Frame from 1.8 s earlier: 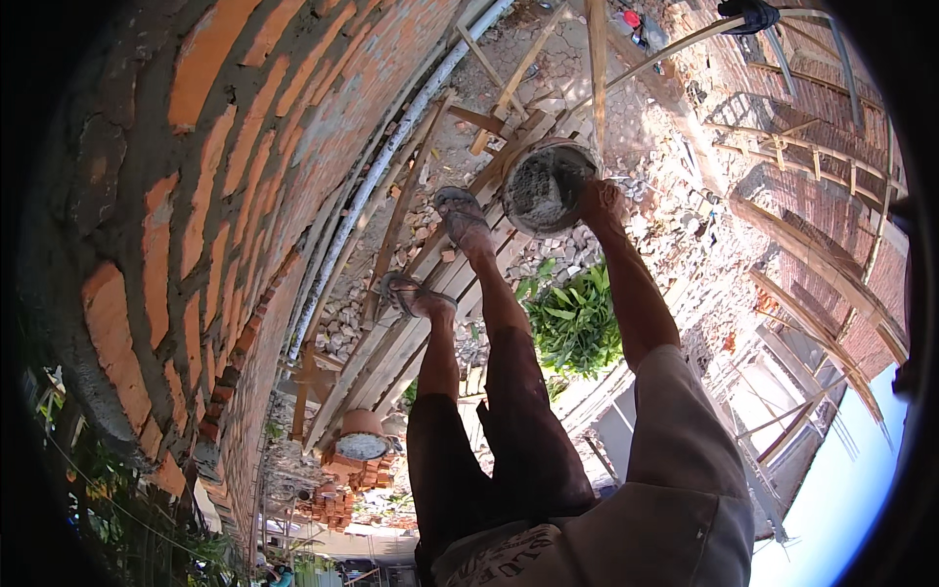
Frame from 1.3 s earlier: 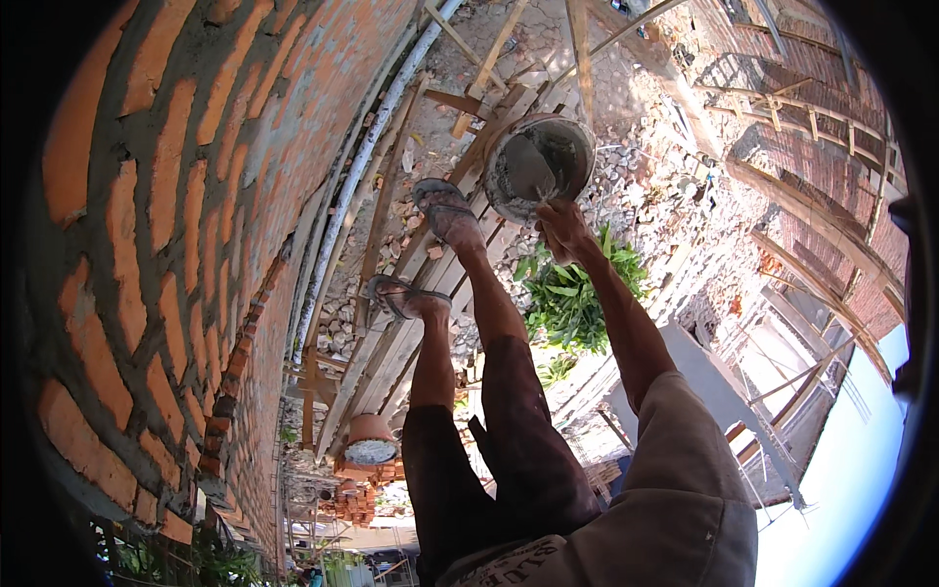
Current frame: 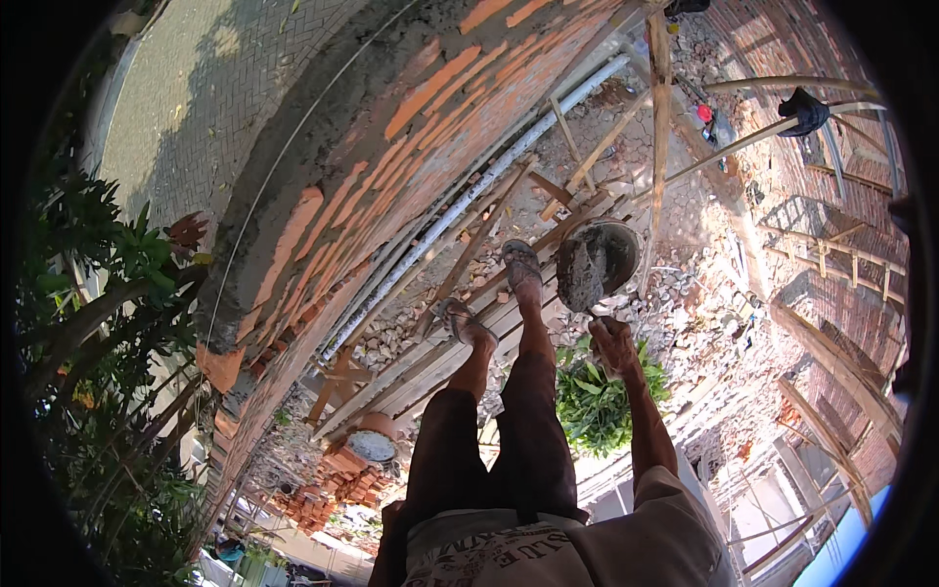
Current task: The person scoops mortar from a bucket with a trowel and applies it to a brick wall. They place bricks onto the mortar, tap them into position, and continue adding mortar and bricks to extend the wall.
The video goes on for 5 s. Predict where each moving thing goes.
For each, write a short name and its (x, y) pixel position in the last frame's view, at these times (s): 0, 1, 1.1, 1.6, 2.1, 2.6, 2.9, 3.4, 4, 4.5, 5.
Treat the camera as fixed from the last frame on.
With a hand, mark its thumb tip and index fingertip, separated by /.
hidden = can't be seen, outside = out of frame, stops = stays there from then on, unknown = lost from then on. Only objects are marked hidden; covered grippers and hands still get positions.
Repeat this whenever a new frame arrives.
metal masonry trowel with wooden handle: (584, 279) (226, 317) (231, 318) (192, 342) (220, 306) (180, 382) (164, 366) (147, 314) (169, 327) (176, 353) (168, 352)
left hand: (411, 503)/(409, 505) (475, 474)/(476, 477) (474, 469)/(478, 471) (436, 459)/(447, 458) (439, 457)/(450, 456) (426, 457)/(438, 453) (440, 454)/(451, 458) (429, 453)/(441, 455) (437, 457)/(447, 462) (433, 457)/(444, 462) (429, 456)/(444, 456)
right hand: (592, 324)/(593, 335) (255, 298)/(232, 286) (268, 297)/(242, 286) (226, 340)/(215, 325) (228, 290)/(228, 276) (210, 387)/(213, 383) (199, 374)/(193, 367) (192, 323)/(184, 310) (183, 322)/(182, 310) (199, 351)/(201, 343) (182, 340)/(176, 338)

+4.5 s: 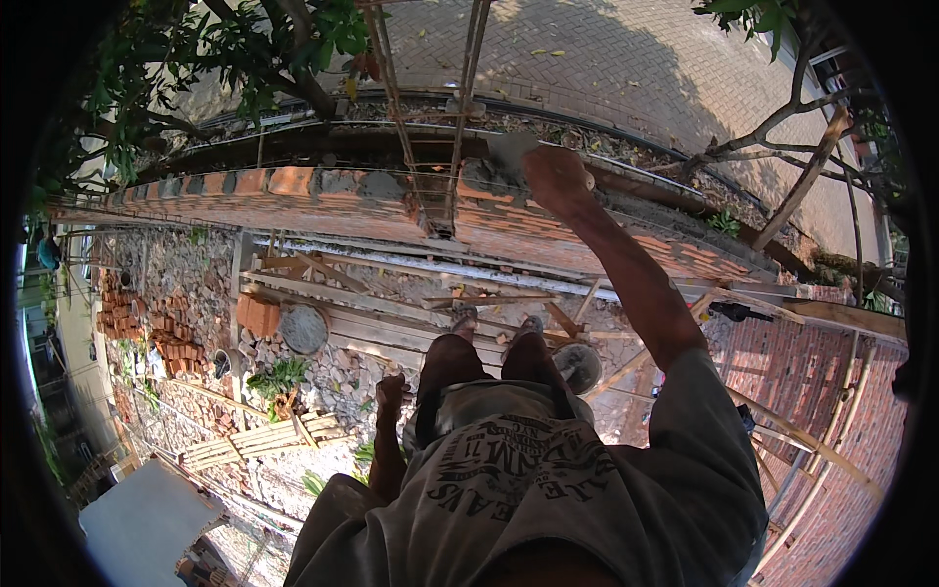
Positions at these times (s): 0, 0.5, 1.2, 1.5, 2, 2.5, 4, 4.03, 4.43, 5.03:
metal masonry trowel with wooden handle: (516, 154) (526, 152) (563, 150) (534, 179) (533, 200) (592, 224) (528, 217) (532, 218) (598, 247) (639, 177)
left hand: (401, 374)/(403, 385) (400, 371)/(407, 381) (402, 373)/(405, 382) (400, 375)/(405, 383) (404, 361)/(407, 368) (401, 359)/(403, 369) (357, 376)/(358, 383) (358, 376)/(359, 383) (384, 347)/(384, 352) (383, 360)/(386, 369)
right hand: (541, 181)/(546, 181) (555, 172)/(556, 167) (579, 171)/(578, 160) (580, 215)/(590, 203) (543, 238)/(544, 236) (591, 250)/(595, 254) (539, 261)/(545, 246) (545, 263)/(551, 247) (603, 290)/(611, 279) (653, 230)/(657, 210)

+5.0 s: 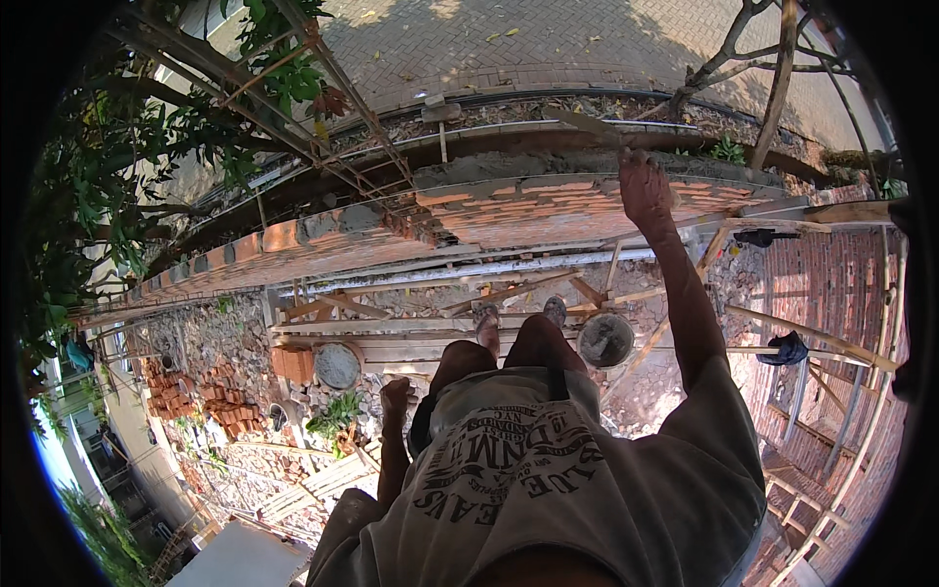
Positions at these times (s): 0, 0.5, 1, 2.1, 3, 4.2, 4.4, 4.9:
metal masonry trowel with wooden handle: (594, 129) (509, 149) (516, 171) (611, 339) (593, 347) (566, 261) (526, 197) (488, 174)
left hand: (407, 377)/(412, 386) (417, 390)/(414, 392) (408, 377)/(412, 383) (394, 410)/(388, 415) (387, 396)/(378, 401) (430, 392)/(431, 403) (438, 402)/(438, 412) (437, 406)/(443, 416)
right hand: (627, 179)/(624, 157) (528, 180)/(528, 182) (531, 213)/(524, 189) (606, 353)/(610, 356) (592, 364)/(591, 367) (603, 296)/(600, 295) (574, 229)/(577, 231) (548, 183)/(541, 164)

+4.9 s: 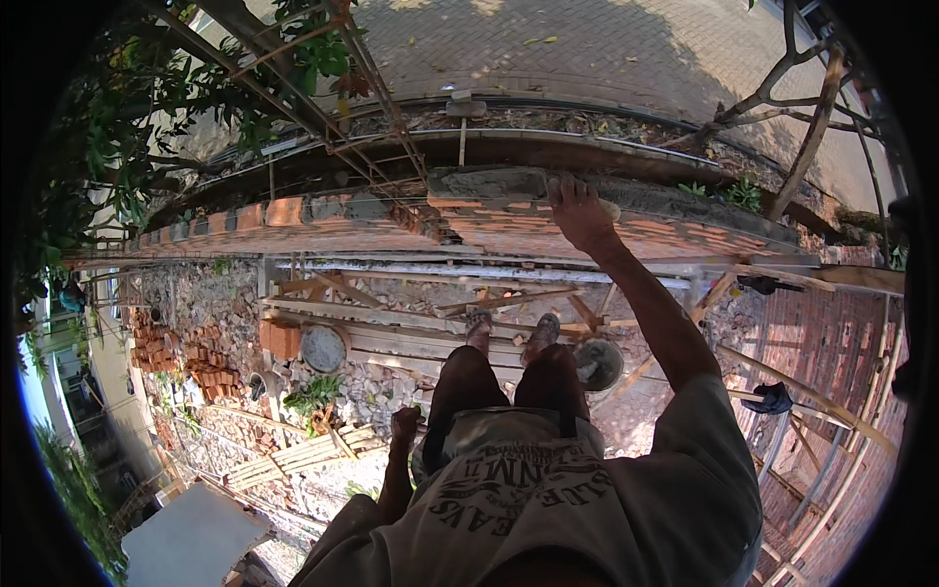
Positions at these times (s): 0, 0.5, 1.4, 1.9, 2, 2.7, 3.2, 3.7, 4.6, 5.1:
metal masonry trowel with wooden handle: (506, 185) (500, 188) (614, 219) (481, 209) (472, 207) (542, 208) (491, 173) (664, 198) (516, 206) (484, 219)
left hand: (417, 407)/(422, 418) (421, 373)/(424, 379) (411, 361)/(414, 369) (410, 364)/(411, 373) (410, 368)/(409, 375) (403, 359)/(403, 370) (398, 363)/(401, 371) (411, 375)/(404, 380) (389, 410)/(390, 415) (390, 402)/(392, 408)
right hand: (565, 204)/(562, 184) (514, 233)/(518, 229) (613, 238)/(615, 260) (489, 237)/(490, 245) (477, 232)/(483, 242) (551, 245)/(550, 229) (492, 209)/(490, 203) (659, 226)/(658, 216) (540, 241)/(544, 229) (490, 258)/(493, 246)

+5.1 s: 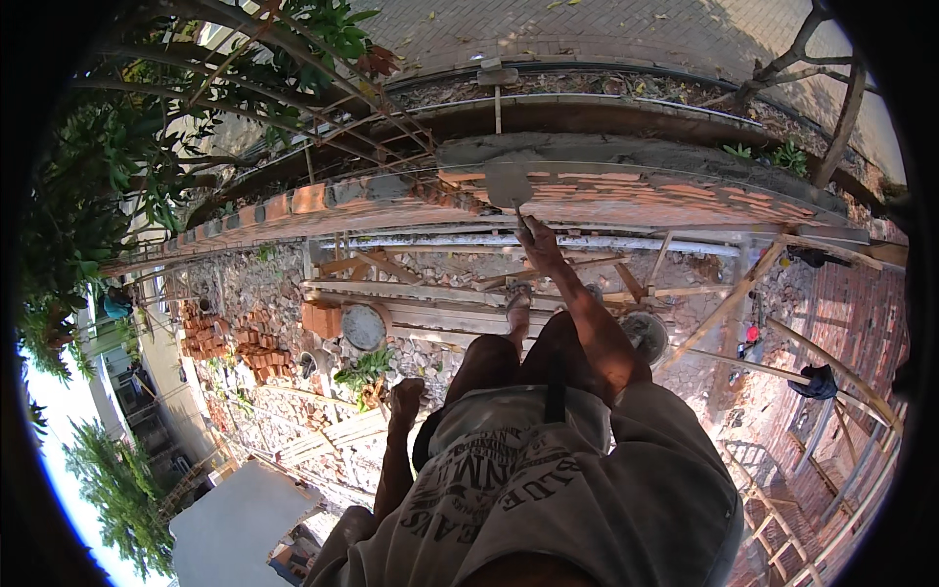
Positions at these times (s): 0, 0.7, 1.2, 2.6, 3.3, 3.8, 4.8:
metal masonry trowel with wooden handle: (509, 189) (598, 188) (694, 224) (592, 142) (824, 216) (667, 339) (661, 317)
left hand: (420, 381)/(423, 386) (422, 377)/(425, 385) (434, 368)/(431, 373) (437, 349)/(441, 358) (452, 353)/(448, 360) (456, 351)/(454, 351) (450, 303)/(446, 317)
right hand: (518, 230)/(521, 217) (612, 229)/(614, 224) (691, 267)/(695, 263) (586, 173)/(585, 164) (797, 254)/(803, 250) (650, 360)/(650, 368) (642, 332)/(650, 329)

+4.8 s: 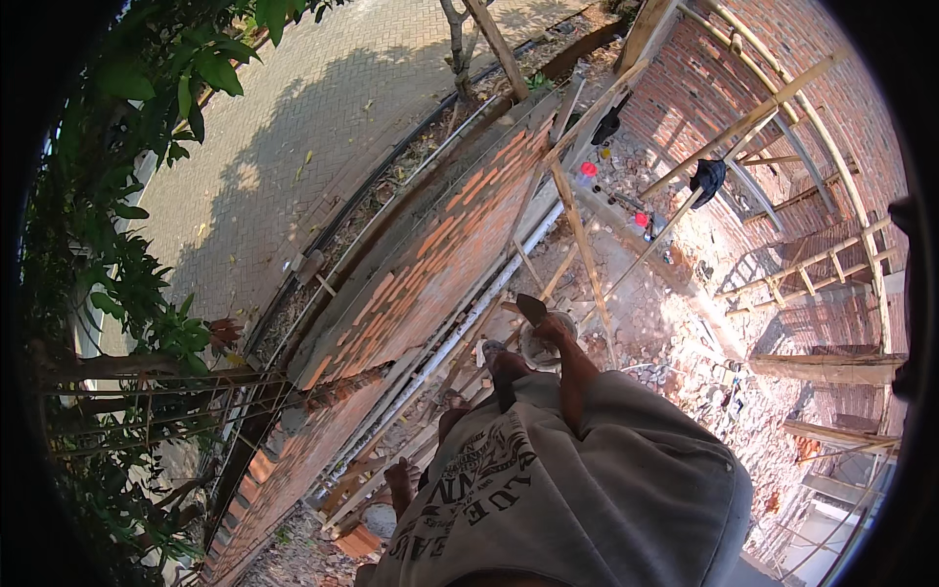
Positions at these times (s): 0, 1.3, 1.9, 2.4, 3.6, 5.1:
metal masonry trowel with wooden handle: (534, 311) (209, 364) (124, 375) (141, 366) (149, 361) (157, 336)
left hand: (401, 452)/(407, 463) (471, 462)/(477, 466) (460, 484)/(474, 485) (446, 490)/(458, 490) (474, 480)/(476, 483) (429, 499)/(437, 502)
right hand: (533, 335)/(539, 325) (270, 379)/(257, 367) (162, 381)/(150, 363) (168, 371)/(155, 357) (175, 366)/(160, 355) (174, 352)/(165, 323)

